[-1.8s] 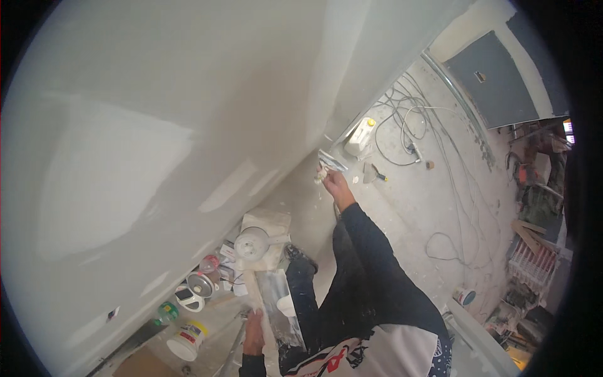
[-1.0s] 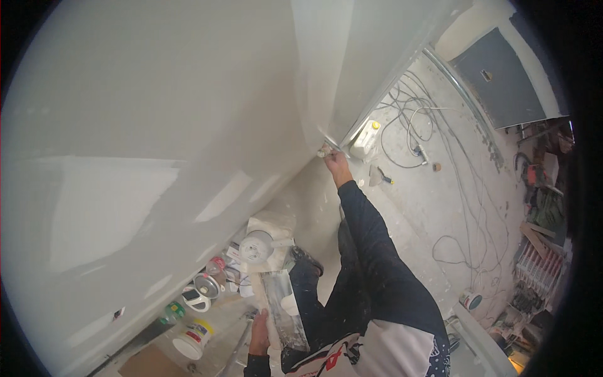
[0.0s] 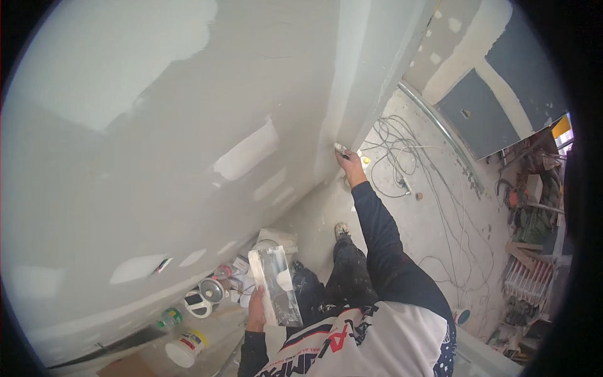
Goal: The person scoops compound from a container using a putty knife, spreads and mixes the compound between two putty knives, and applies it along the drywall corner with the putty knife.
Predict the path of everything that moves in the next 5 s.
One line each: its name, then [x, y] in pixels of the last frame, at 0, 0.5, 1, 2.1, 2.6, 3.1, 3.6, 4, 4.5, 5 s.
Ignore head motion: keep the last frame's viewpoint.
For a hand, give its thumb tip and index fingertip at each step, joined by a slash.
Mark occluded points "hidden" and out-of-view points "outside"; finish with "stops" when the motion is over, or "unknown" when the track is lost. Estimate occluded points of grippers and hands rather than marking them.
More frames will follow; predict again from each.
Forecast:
metal putty knife with handle: [343, 152] [370, 191] [339, 251] [337, 283] [368, 271] [379, 253] [325, 271] [382, 195] [339, 196] [332, 188]
wide rectangular taping knife: [275, 287] [274, 250] [299, 244] [237, 246] [285, 261] [264, 249] [259, 246] [249, 263] [264, 304] [275, 296]
left hand: [260, 287]/[266, 284] [256, 249]/[269, 245] [280, 242]/[299, 237] [219, 263]/[224, 241] [258, 268]/[270, 256] [239, 255]/[257, 242] [245, 268]/[246, 249] [242, 272]/[240, 265] [254, 308]/[253, 309] [265, 296]/[264, 297]
right hand: [339, 156]/[340, 151] [369, 216]/[367, 196] [365, 272]/[346, 260] [350, 302]/[346, 283] [362, 295]/[359, 274] [383, 274]/[380, 257] [334, 300]/[330, 276] [367, 218]/[380, 196] [335, 198]/[335, 192] [333, 185]/[331, 183]

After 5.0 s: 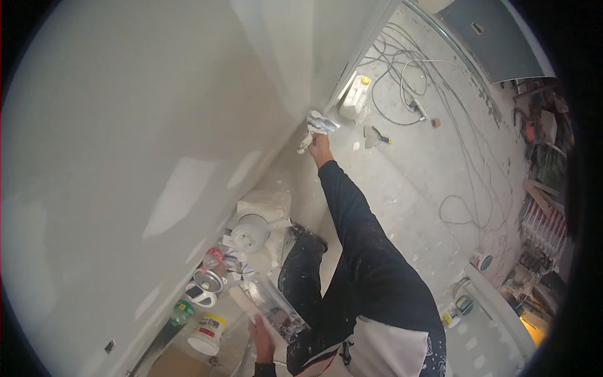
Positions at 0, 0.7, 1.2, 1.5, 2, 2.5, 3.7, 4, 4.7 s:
metal putty knife with handle: [319, 126] [320, 108] [329, 94] [332, 80] [380, 246] [354, 192] [315, 114] [317, 107] [320, 89]
wide rectangular taping knife: [270, 308] [264, 305] [255, 314] [249, 315] [273, 278] [274, 281] [320, 271] [315, 277] [281, 301]
left hand: [256, 315]/[258, 309] [251, 312]/[252, 305] [241, 319]/[244, 310] [232, 325]/[234, 313] [243, 286]/[266, 270] [255, 283]/[275, 272] [306, 275]/[319, 271] [299, 281]/[312, 276] [267, 311]/[279, 297]
right hand: [320, 123]/[317, 120] [323, 110]/[318, 105] [329, 95]/[326, 87] [325, 86]/[325, 80] [384, 290]/[375, 256] [351, 209]/[348, 192] [313, 116]/[309, 113] [315, 119]/[316, 115] [319, 93]/[314, 90]

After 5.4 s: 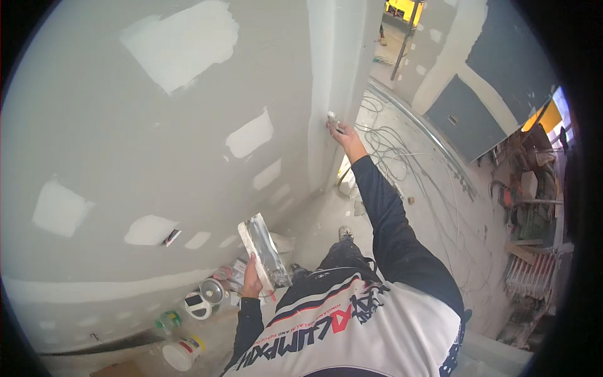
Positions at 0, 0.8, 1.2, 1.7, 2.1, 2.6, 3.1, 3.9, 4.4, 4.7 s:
metal putty knife with handle: [335, 123] [307, 215] [326, 226] [331, 184] [332, 186] [324, 174] [321, 161] [324, 171] [327, 158] [338, 138]
wide rectangular taping knife: [265, 253] [284, 219] [252, 198] [275, 225] [261, 247] [263, 236] [260, 236] [256, 248] [255, 241] [250, 242]
left hand: [252, 254]/[262, 249] [271, 219]/[288, 216] [243, 208]/[246, 199] [264, 231]/[262, 225] [256, 251]/[253, 247] [257, 240]/[255, 238] [256, 240]/[254, 238] [250, 251]/[247, 248] [249, 245]/[247, 244] [243, 245]/[242, 244]
right hand: [336, 133]/[330, 126] [334, 236]/[309, 216] [335, 244]/[334, 227] [331, 202]/[329, 191] [331, 195]/[327, 188] [321, 175]/[319, 170] [318, 162]/[318, 161] [316, 173]/[315, 174] [329, 161]/[327, 157] [336, 140]/[334, 139]

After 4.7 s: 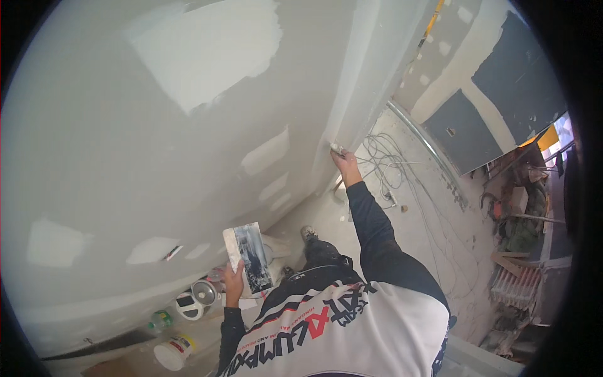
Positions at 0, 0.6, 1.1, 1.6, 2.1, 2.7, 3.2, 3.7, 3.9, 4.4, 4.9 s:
metal putty knife with handle: [338, 150] [343, 109] [355, 72] [329, 156] [323, 154] [321, 139] [319, 116] [329, 94] [338, 81] [282, 249] [328, 216]
wide rectangular taping knife: [248, 257] [240, 269] [246, 277] [251, 276] [256, 267] [255, 269] [252, 270] [250, 270] [249, 272] [254, 257] [256, 259]
left hand: [242, 261]/[240, 259] [235, 273]/[232, 268] [240, 281]/[239, 279] [245, 281]/[243, 276] [252, 275]/[249, 270] [251, 273]/[247, 272] [249, 276]/[246, 274] [247, 276]/[244, 273] [245, 277]/[243, 274] [242, 262]/[253, 253] [240, 263]/[253, 259]
right hand: [336, 152]/[334, 151] [344, 119]/[342, 114] [350, 87]/[357, 86] [326, 161]/[323, 153] [317, 159]/[316, 151] [319, 140]/[316, 133] [324, 115]/[322, 109] [331, 89]/[336, 88] [340, 74]/[344, 73] [303, 252]/[297, 243] [334, 237]/[328, 220]

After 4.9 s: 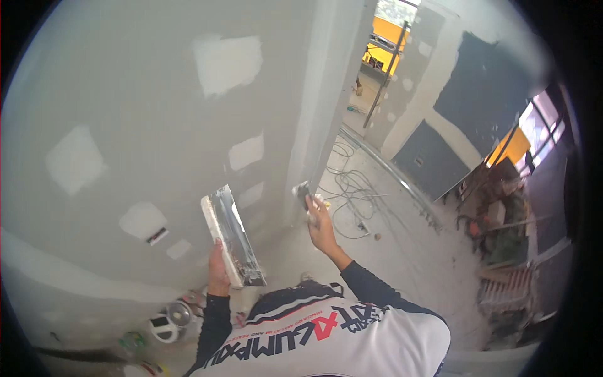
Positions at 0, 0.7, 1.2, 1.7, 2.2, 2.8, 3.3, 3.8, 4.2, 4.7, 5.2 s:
metal putty knife with handle: [304, 198] [320, 191] [317, 202] [319, 205] [309, 186] [306, 186] [297, 186] [301, 178] [298, 170] [293, 157] [293, 146]
wide rectangular taping knife: [233, 238] [251, 234] [255, 235] [250, 238] [224, 256] [198, 266] [191, 273] [191, 270] stops
left hand: [216, 238]/[230, 238] [235, 236]/[248, 233] [241, 236]/[252, 230] [235, 240]/[246, 238] [207, 256]/[214, 256] [184, 266]/[194, 263] [179, 272]/[190, 271] [178, 268]/[190, 269] stops
right hand: [311, 222]/[304, 199] [320, 217]/[323, 191] [312, 222]/[317, 202] [315, 215]/[313, 202] [301, 195]/[296, 190] [299, 188]/[297, 186] [295, 189]/[293, 182] [300, 177]/[299, 173] [298, 168]/[296, 164] [292, 153]/[291, 151] [294, 140]/[290, 139]

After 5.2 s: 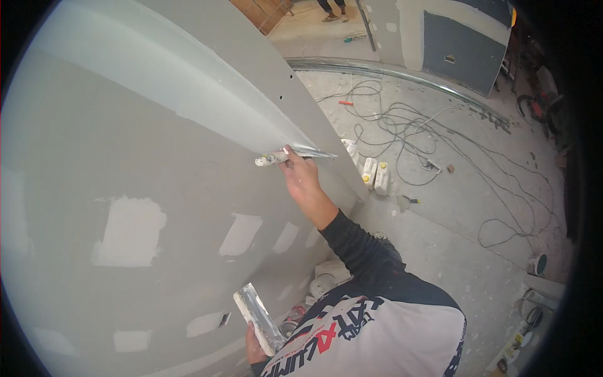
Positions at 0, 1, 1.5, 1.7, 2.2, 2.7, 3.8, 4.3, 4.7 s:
metal putty knife with handle: [294, 154] [243, 138] [214, 133] [250, 233] [323, 284] [391, 249] [192, 73] [294, 124] [317, 137]
wide rectangular taping knife: [259, 319] [259, 312] [261, 305] [268, 292] [309, 273] [321, 280] [322, 264] [326, 266] [326, 269]
left hand: [249, 324]/[262, 319] [251, 320]/[260, 314] [249, 307]/[260, 300] [255, 295]/[268, 287] [297, 275]/[311, 267] [307, 285]/[321, 275] [309, 264]/[320, 259] [314, 265]/[326, 261] [314, 268]/[325, 266]
right hand: [289, 147]/[286, 148] [241, 125]/[243, 125] [202, 153]/[208, 141] [260, 262]/[249, 245] [352, 287]/[329, 280] [400, 268]/[395, 251] [222, 104]/[184, 82] [302, 151]/[281, 129] [319, 159]/[304, 140]

